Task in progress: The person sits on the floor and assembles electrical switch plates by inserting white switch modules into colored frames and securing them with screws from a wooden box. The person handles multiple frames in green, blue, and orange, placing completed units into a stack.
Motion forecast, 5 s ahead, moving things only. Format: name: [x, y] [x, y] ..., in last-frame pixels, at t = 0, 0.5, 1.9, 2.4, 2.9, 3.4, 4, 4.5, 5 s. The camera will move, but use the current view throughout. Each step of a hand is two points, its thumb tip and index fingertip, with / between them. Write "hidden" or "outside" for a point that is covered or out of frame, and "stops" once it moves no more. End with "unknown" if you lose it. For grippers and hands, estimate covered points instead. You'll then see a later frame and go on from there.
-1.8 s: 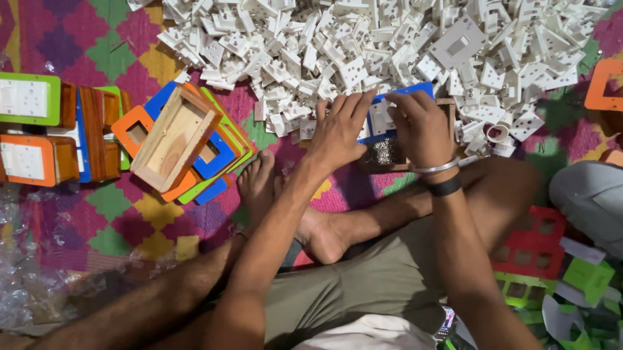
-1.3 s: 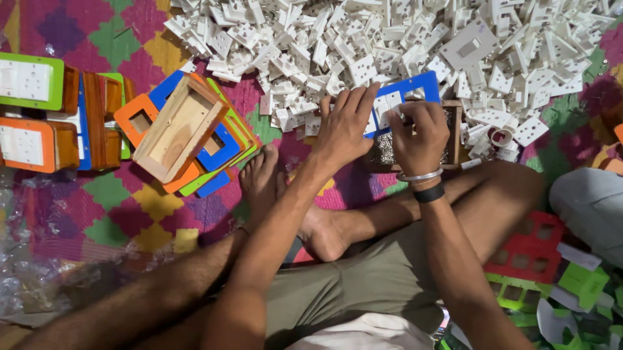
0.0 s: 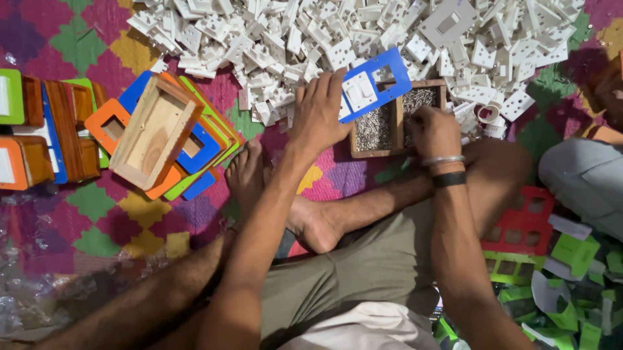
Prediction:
blue switch plate with white modules: [364, 89] [371, 95] [372, 90] [377, 93] [376, 93] [380, 94] [382, 92] [378, 92] [378, 96]
left hand: [351, 119]/[341, 68] [356, 124]/[351, 72] [360, 122]/[349, 70] [363, 123]/[353, 72] [359, 126]/[354, 73] [359, 126]/[361, 74] [365, 127]/[359, 74] [365, 122]/[354, 71] [362, 128]/[360, 76]
right hand: [411, 124]/[417, 118] [403, 114]/[407, 110] [418, 121]/[423, 119] [404, 112]/[405, 110] [385, 115]/[382, 112] [383, 114]/[387, 118] [389, 111]/[391, 120] [417, 113]/[418, 109] [413, 112]/[421, 108]

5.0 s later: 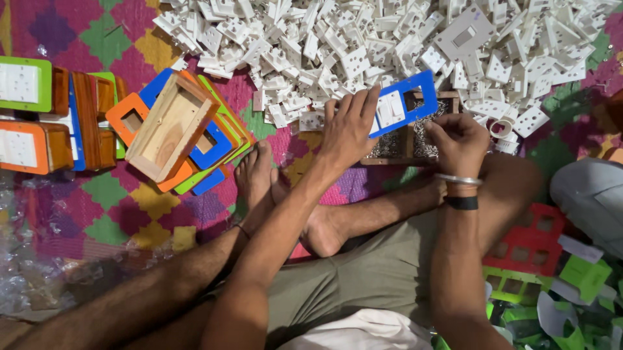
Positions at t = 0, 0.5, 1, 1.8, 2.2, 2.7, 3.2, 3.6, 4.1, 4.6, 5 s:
blue switch plate with white modules: [392, 107] [399, 117] [402, 120] [390, 104] [390, 106] [387, 104] [399, 117] [401, 121] [399, 108] [393, 117] [402, 107]
left hand: [374, 137]/[375, 86] [378, 147]/[388, 95] [377, 139]/[394, 100] [372, 130]/[372, 81] [372, 133]/[374, 82] [369, 132]/[370, 82] [370, 134]/[390, 92] [374, 144]/[393, 105] [389, 137]/[379, 85] [373, 115]/[373, 113] [394, 144]/[400, 101]
right hand: [426, 125]/[434, 121] [414, 111]/[416, 116] [414, 116]/[414, 117] [423, 132]/[427, 127] [439, 119]/[440, 117] [446, 115]/[435, 106] [403, 114]/[407, 113] [397, 119]/[404, 117] [437, 111]/[436, 120] [421, 110]/[412, 114] [430, 101]/[419, 104]

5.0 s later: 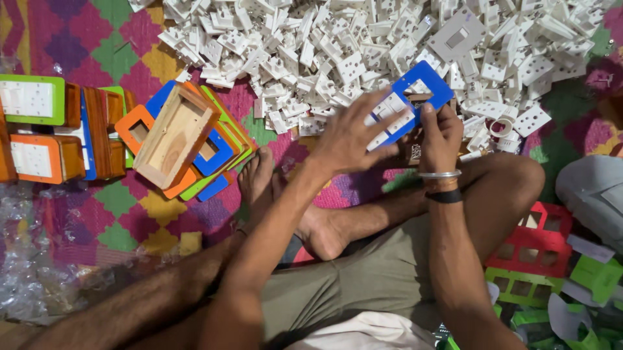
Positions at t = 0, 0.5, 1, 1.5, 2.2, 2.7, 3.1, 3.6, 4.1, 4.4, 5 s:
blue switch plate with white modules: [400, 110] [373, 87] [372, 79] [383, 88] [382, 82] [361, 77] [371, 82] [384, 89] stops
left hand: [394, 147]/[397, 104] [352, 108]/[365, 84] [345, 98]/[369, 92] [356, 106]/[375, 96] [350, 94]/[376, 89] [333, 90]/[355, 85] [345, 95]/[367, 92] [358, 102]/[376, 98] [354, 96]/[377, 98] [357, 97]/[377, 100] [353, 95]/[378, 94]
right hand: [428, 103]/[417, 106] [383, 143]/[385, 137] [391, 113]/[392, 111] [401, 98]/[397, 99] [396, 114]/[398, 94] [380, 139]/[386, 133] [382, 130]/[380, 128] [400, 98]/[397, 100] [402, 100]/[401, 96] [398, 100]/[403, 99] [413, 106]/[409, 91]

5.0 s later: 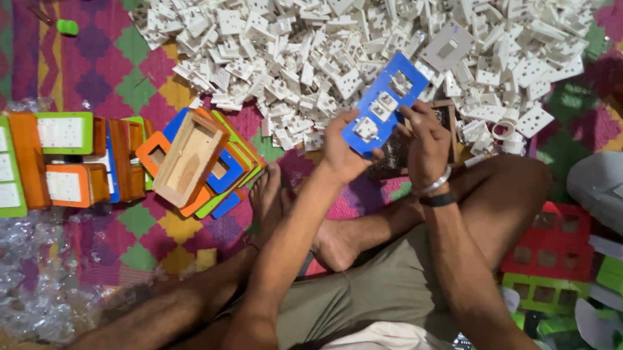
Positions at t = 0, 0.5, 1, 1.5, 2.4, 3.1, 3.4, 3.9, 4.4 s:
blue switch plate with white modules: [386, 102] [395, 106] [389, 102] [398, 107] [386, 93] [378, 89] [385, 95] stops
left hand: [355, 111]/[379, 108] [366, 117]/[385, 120] [361, 114]/[381, 113] [367, 121]/[387, 114] [355, 108]/[381, 105] [351, 109]/[374, 102] [358, 113]/[378, 108] [362, 113]/[384, 110] [355, 109]/[380, 106]
right hand: [415, 117]/[409, 103] [407, 112]/[411, 113] [395, 121]/[404, 107] [421, 110]/[416, 112] [398, 129]/[397, 129] [387, 134]/[395, 133] [399, 113]/[398, 113] [399, 116]/[401, 113] [402, 126]/[397, 111]

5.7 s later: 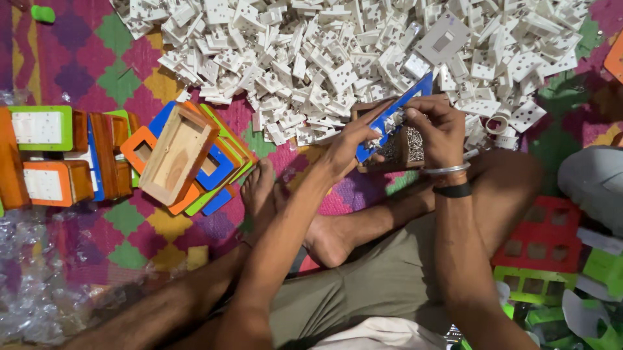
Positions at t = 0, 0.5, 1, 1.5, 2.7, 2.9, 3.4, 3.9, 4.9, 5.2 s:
blue switch plate with white modules: [393, 118] [394, 121] [397, 117] [398, 116] [399, 120] [401, 120] [373, 98] [386, 107] [393, 111] [398, 108]
left hand: [377, 134]/[392, 103] [379, 137]/[393, 105] [383, 137]/[397, 104] [385, 137]/[398, 104] [389, 139]/[402, 107] [389, 138]/[402, 107] [356, 112]/[365, 88] [373, 118]/[381, 95] [382, 125]/[390, 101] [386, 129]/[392, 105]
right hand: [409, 112]/[408, 105] [407, 115]/[407, 108] [408, 110]/[415, 110] [409, 108]/[415, 111] [418, 103]/[423, 104] [420, 105]/[431, 106] [382, 145]/[387, 143] [396, 122]/[401, 119] [396, 116]/[403, 112] [399, 114]/[407, 114]

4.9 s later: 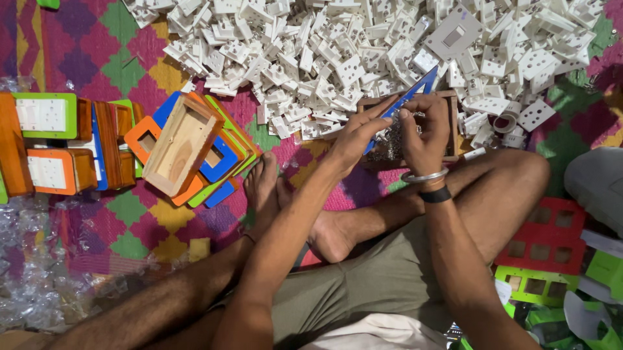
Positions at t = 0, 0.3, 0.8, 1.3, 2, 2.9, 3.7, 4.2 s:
blue switch plate with white modules: [400, 107] [405, 104] [407, 110] [419, 113] [339, 97] [350, 96] [364, 104] [358, 93]
white socket module: hidden hidden hidden hidden hidden [425, 62] [386, 96] [379, 81]
left hand: [388, 121]/[397, 97] [392, 125]/[398, 101] [398, 126]/[407, 101] [404, 142]/[416, 103] [341, 122]/[323, 74] [352, 118]/[336, 69] [365, 125]/[355, 78] [366, 111]/[345, 67]
right hand: [403, 112]/[409, 108] [406, 110]/[414, 110] [412, 108]/[428, 107] [456, 96]/[443, 98] [431, 57]/[440, 57] [426, 67]/[419, 58] [426, 127]/[441, 123] [421, 119]/[434, 115]

